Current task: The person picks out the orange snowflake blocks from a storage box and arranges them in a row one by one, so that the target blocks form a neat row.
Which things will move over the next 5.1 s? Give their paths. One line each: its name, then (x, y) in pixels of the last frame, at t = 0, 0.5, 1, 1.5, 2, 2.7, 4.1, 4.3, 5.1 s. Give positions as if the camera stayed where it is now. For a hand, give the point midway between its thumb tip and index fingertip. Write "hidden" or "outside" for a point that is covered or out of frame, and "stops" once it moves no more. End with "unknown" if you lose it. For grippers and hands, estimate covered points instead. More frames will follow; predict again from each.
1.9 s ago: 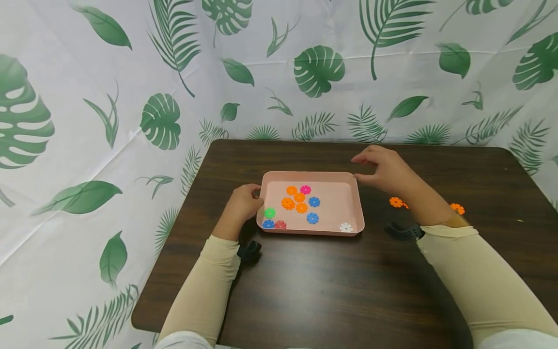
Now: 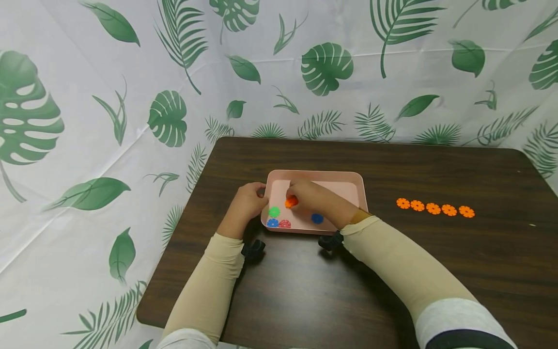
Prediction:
orange snowflake block: hidden hidden hidden (288, 205) (291, 203) (360, 173) (406, 215) stops

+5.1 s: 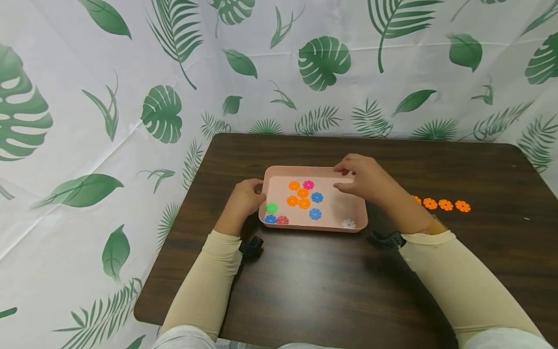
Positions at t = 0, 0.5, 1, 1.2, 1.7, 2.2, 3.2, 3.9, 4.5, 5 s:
orange snowflake block: (304, 204) (304, 204) (304, 200) (304, 201) (305, 202) (305, 203) (323, 187) (419, 194) (420, 212) (420, 212)
right hand: (337, 181) (306, 199) (305, 206) (305, 206) (307, 207) (308, 208) (324, 193) (417, 197) (421, 215) (421, 215)

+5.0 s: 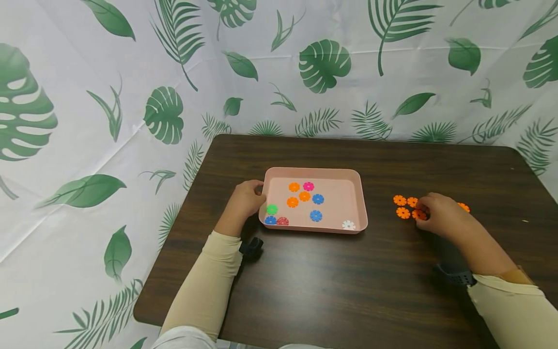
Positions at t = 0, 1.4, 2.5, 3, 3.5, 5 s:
orange snowflake block: (304, 196) (304, 196) (303, 196) (303, 195) (302, 195) (439, 204)
right hand: (419, 217) (326, 184) (306, 198) (306, 199) (306, 199) (439, 205)

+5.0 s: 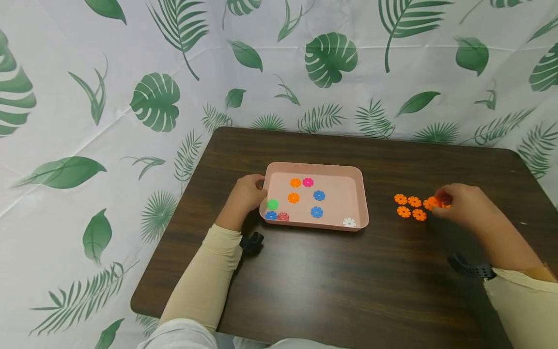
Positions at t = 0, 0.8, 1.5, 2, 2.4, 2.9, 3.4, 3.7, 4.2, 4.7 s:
orange snowflake block: (438, 202) (437, 217) stops
right hand: (438, 203) (441, 220) (438, 206) (405, 174) (349, 170) (300, 189) (295, 199) stops

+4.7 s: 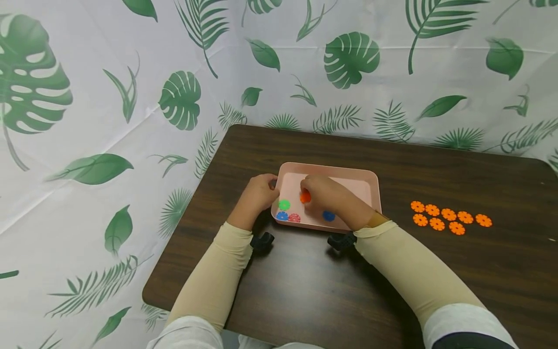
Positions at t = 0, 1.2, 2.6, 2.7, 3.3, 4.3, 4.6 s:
orange snowflake block: (305, 197) (427, 184) (479, 231) stops
right hand: (309, 201) (425, 189) (481, 231) (481, 231) (470, 214) (374, 177) (338, 179)

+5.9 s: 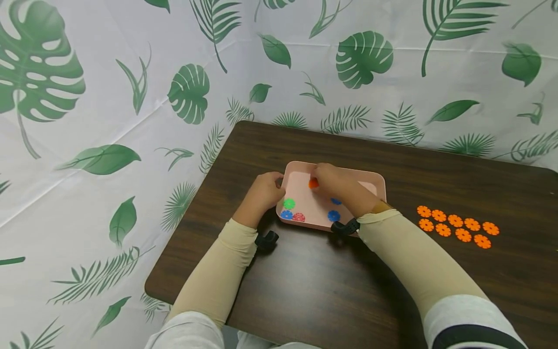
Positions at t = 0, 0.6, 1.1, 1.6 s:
orange snowflake block: (313, 183) (313, 184) (323, 176) (387, 166)
right hand: (317, 186) (312, 185) (324, 180) (380, 171)

